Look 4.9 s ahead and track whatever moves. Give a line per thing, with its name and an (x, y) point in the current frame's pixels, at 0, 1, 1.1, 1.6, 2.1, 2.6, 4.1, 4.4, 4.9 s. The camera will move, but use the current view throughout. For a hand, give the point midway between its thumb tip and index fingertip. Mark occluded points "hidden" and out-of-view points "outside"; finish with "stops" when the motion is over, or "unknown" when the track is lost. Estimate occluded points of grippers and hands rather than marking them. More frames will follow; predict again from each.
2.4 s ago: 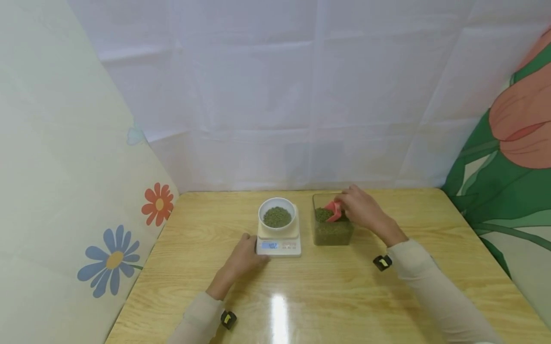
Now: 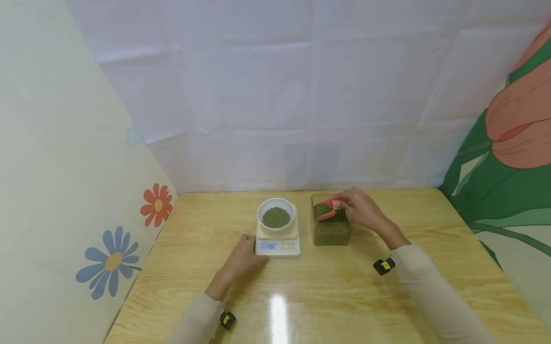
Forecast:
pink plastic scoop: (330, 208) (330, 208) (330, 208) (331, 206) (332, 205) (332, 204) (334, 199) (331, 197) (322, 194)
right hand: (339, 203) (344, 203) (343, 203) (345, 203) (346, 202) (348, 200) (351, 196) (348, 194) (338, 192)

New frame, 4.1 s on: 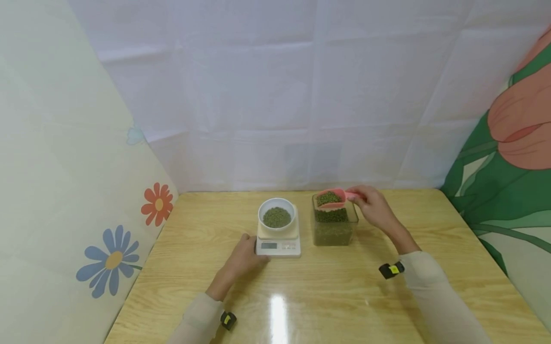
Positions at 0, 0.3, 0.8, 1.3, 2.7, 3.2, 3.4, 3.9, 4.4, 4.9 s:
pink plastic scoop: (335, 199) (331, 197) (323, 195) (317, 194) (303, 196) (300, 198) (299, 198) (298, 199) stops
right hand: (352, 196) (349, 194) (339, 192) (332, 191) (318, 193) (314, 195) (313, 195) (312, 196) stops

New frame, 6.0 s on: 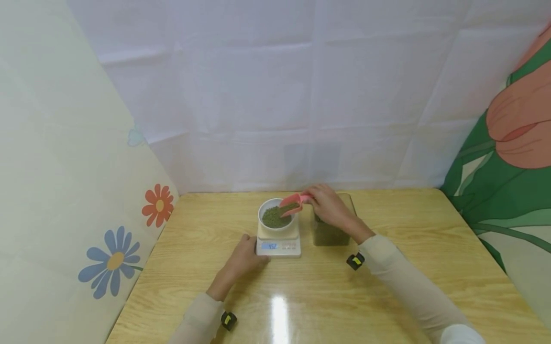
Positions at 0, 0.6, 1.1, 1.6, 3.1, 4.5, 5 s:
pink plastic scoop: (294, 203) (294, 201) (295, 202) (296, 201) (314, 196) (330, 195) (335, 200)
right hand: (305, 200) (305, 198) (306, 197) (308, 196) (328, 193) (347, 192) (351, 195)

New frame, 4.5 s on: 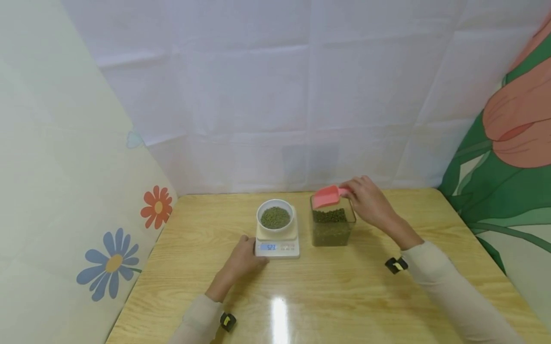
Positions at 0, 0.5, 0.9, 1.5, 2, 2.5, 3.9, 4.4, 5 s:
pink plastic scoop: (328, 196) (333, 200) (335, 205) (333, 208) (331, 209) (329, 210) stops
right hand: (345, 192) (349, 195) (348, 200) (347, 205) (344, 207) (340, 208) (333, 209) stops

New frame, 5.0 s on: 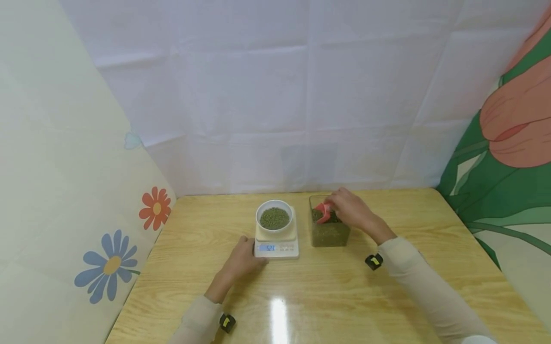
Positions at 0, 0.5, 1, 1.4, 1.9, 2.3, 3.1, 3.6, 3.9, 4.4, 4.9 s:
pink plastic scoop: (325, 210) (326, 210) (328, 209) (328, 207) (329, 205) (330, 203) (332, 201) (333, 197) (330, 195) (324, 193) (316, 194)
right hand: (330, 208) (333, 206) (336, 205) (339, 202) (343, 200) (345, 200) (348, 197) (349, 195) (347, 193) (339, 192) (330, 192)

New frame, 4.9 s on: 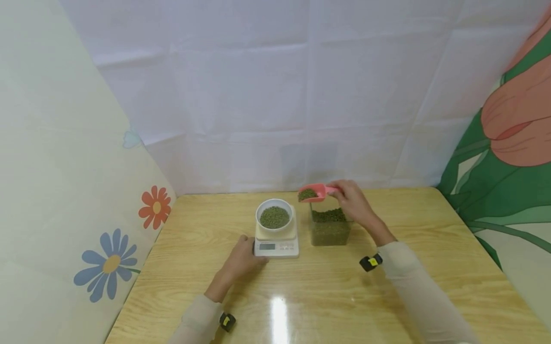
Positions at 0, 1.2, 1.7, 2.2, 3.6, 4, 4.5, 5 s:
pink plastic scoop: (316, 193) (300, 197) (297, 199) (293, 199) stops
right hand: (330, 191) (314, 194) (310, 195) (307, 194) stops

